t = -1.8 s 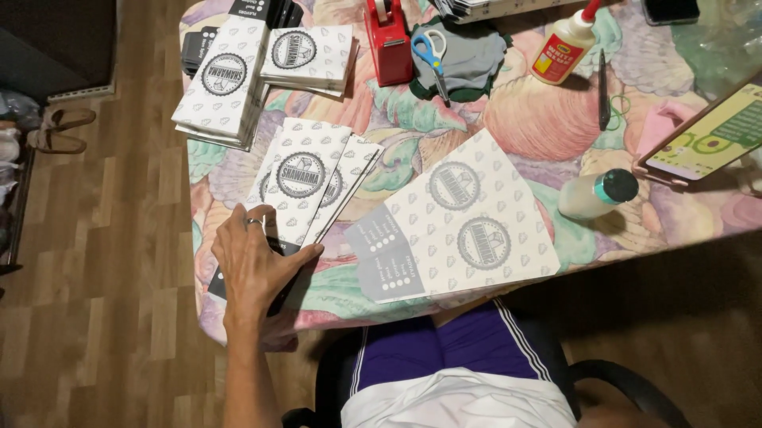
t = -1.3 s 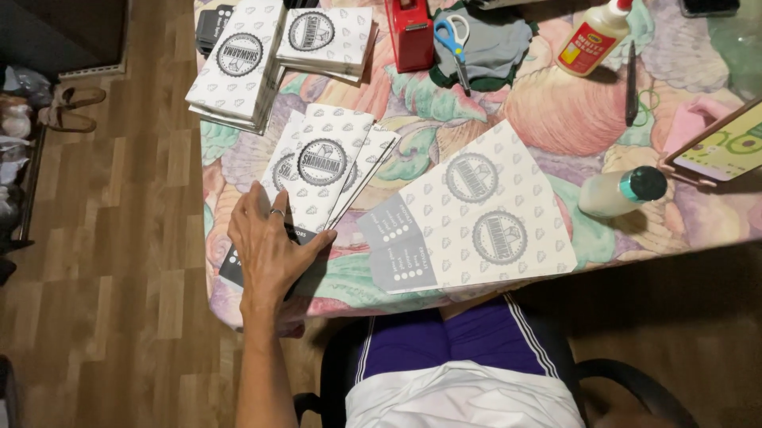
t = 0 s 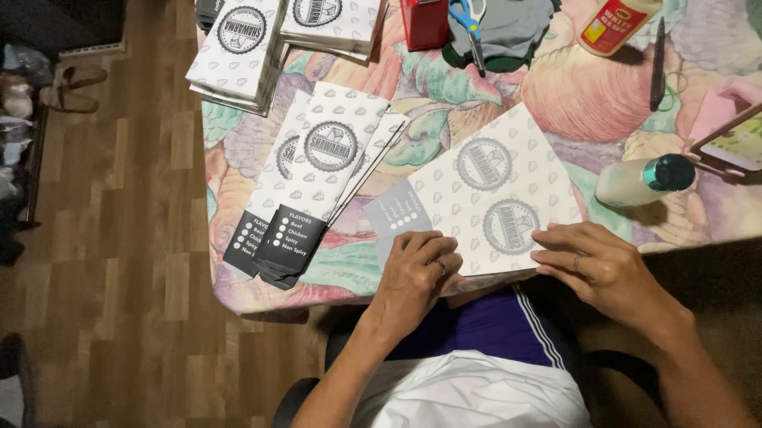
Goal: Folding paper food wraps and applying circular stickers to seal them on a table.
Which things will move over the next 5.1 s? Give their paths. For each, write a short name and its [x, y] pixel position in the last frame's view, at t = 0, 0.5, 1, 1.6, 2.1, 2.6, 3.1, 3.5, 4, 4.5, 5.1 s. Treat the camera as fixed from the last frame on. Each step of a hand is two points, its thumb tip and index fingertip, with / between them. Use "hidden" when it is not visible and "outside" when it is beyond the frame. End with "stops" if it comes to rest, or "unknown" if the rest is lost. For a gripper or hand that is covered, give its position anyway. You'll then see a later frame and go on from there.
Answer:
left hand: [463, 270]/[454, 265] [464, 265]/[457, 262] [467, 275]/[457, 263] [467, 273]/[455, 264] [463, 261]/[456, 259] [466, 272]/[458, 260] [461, 268]/[459, 260] [465, 267]/[461, 259] [446, 252]/[455, 259] [469, 262]/[455, 259] [443, 265]/[445, 263]
right hand: [543, 271]/[534, 257] [532, 266]/[529, 252] [534, 258]/[528, 253] [526, 252]/[529, 248] [517, 270]/[526, 249] [527, 263]/[527, 249] [525, 269]/[526, 250] [527, 254]/[530, 249] [507, 263]/[514, 244] [512, 264]/[514, 248] [463, 268]/[464, 262]

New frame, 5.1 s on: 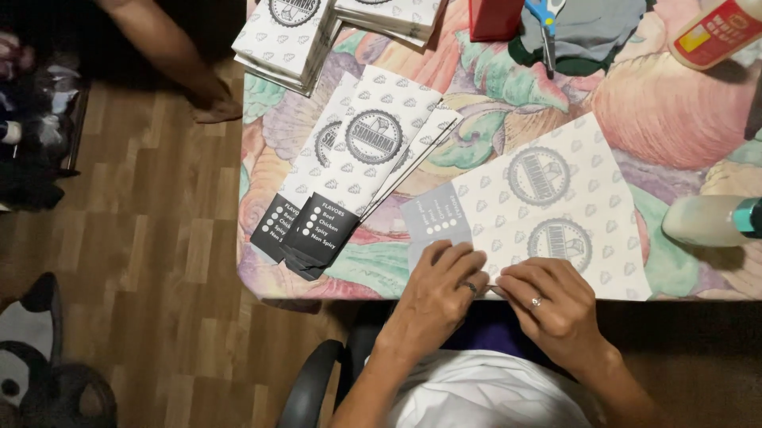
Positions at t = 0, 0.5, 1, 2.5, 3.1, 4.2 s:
left hand: [478, 280]/[480, 278] [443, 279]/[437, 273] [435, 279]/[428, 276] [434, 264]/[422, 267] [452, 294]/[459, 271] [464, 309]/[512, 276]
right hand: [498, 286]/[500, 279] [489, 285]/[491, 279] [494, 286]/[486, 282] [488, 276]/[493, 280] [502, 272]/[512, 273] [539, 272]/[557, 277]

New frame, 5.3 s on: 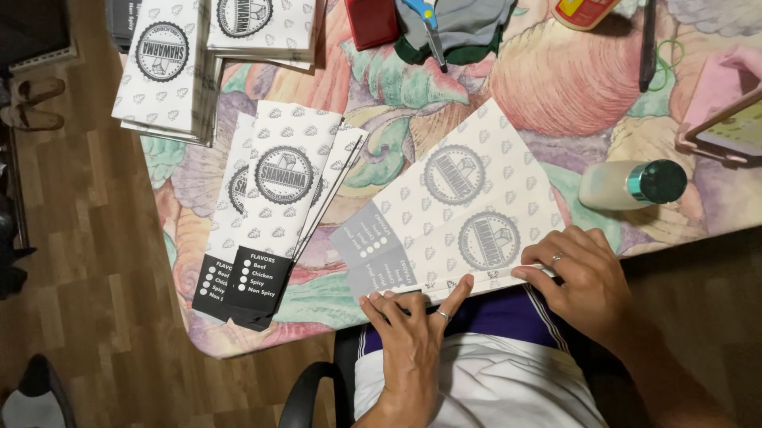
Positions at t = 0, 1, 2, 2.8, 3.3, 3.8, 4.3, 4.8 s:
frosted bottle with teal cap: [631, 185] [631, 185] [505, 293] [500, 295] [440, 304] [425, 302] [425, 321] [371, 311]
left hand: [413, 308]/[471, 279] [406, 309]/[472, 277] [413, 310]/[469, 275] [415, 326]/[423, 289] [431, 323]/[405, 282] [440, 331]/[393, 291] [446, 322]/[397, 303] [398, 311]/[352, 295]
right hand: [513, 266]/[528, 267] [600, 227]/[689, 181] [484, 313]/[506, 265] [469, 318]/[484, 270] [419, 330]/[427, 281] [403, 333]/[408, 284] [458, 319]/[448, 299] [451, 306]/[449, 294]

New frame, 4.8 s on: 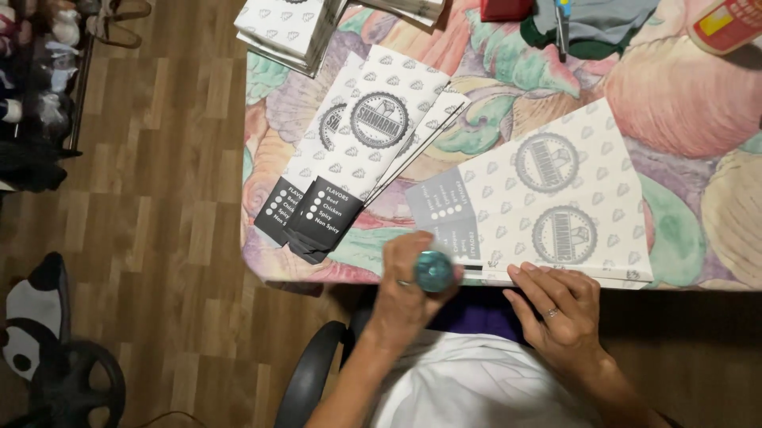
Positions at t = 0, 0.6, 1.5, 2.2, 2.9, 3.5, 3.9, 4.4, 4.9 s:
frosted bottle with teal cap: [431, 267] [436, 265] [372, 237] stops
shawarma paper wrap: [533, 204] [535, 200] [534, 205] [537, 201] [544, 182] [537, 180] [534, 181] [533, 185] [524, 203]
left hand: [461, 274]/[426, 242] [462, 276]/[440, 253] [438, 271]/[437, 292] [510, 298]/[508, 280] [516, 278]/[510, 256] [521, 259]/[508, 225] stops
right hand: [508, 286]/[514, 271] [508, 285]/[513, 269] [534, 280]/[528, 266] [536, 266]/[535, 261] [530, 227]/[529, 228] [541, 116]/[538, 104] [531, 117]/[532, 107] [531, 121]/[534, 108] [527, 225]/[527, 208]

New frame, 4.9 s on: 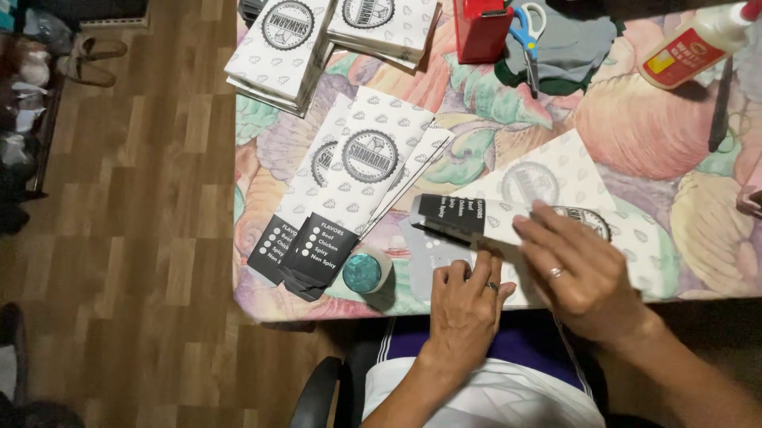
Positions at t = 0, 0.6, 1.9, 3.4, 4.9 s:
frosted bottle with teal cap: [367, 271] [367, 271] [367, 271] [367, 271] [573, 196]
shawarma paper wrap: [514, 229] [529, 235] [533, 234] [529, 230] [521, 234]
left hand: [512, 280]/[496, 254] [477, 239]/[477, 236] [479, 239]/[489, 235] [513, 304]/[508, 255] [513, 319]/[532, 253]
right hand: [520, 251]/[519, 235] [504, 250]/[505, 253] [581, 281]/[589, 279] [443, 264]/[417, 231] [560, 228]/[576, 179]

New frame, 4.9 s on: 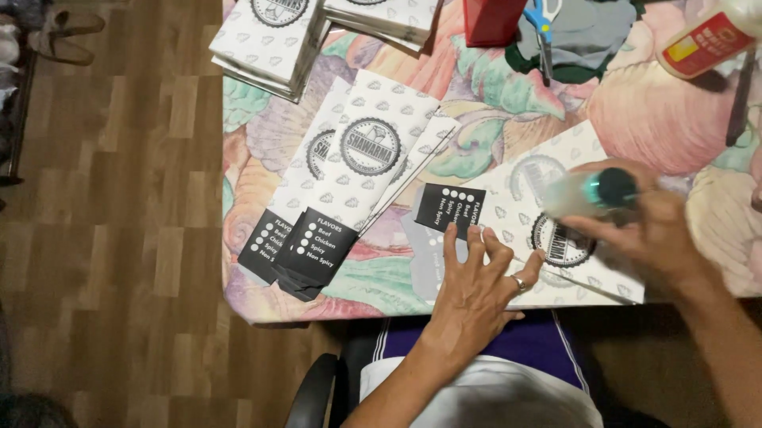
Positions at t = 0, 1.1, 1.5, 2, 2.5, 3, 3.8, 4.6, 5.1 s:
frosted bottle with teal cap: [586, 193] [658, 208] [445, 179] [728, 232] [663, 293] [461, 190] [724, 230] [718, 223] [718, 223]
shawarma paper wrap: [527, 231] [529, 226] [537, 223] [532, 230] [531, 227] [541, 225] [534, 233] [361, 173] [361, 179]
left hand: [517, 317]/[539, 252] [520, 319]/[544, 251] [535, 325]/[530, 269] [499, 256]/[536, 245] [492, 263]/[541, 245] [540, 300]/[526, 262] [489, 254]/[540, 247] [317, 200]/[328, 188] [336, 200]/[338, 190]
right hand: [569, 225]/[587, 174] [624, 239]/[654, 193] [437, 215]/[448, 158] [689, 245]/[760, 213] [625, 308]/[665, 268] [456, 227]/[471, 166] [675, 255]/outside outside outside

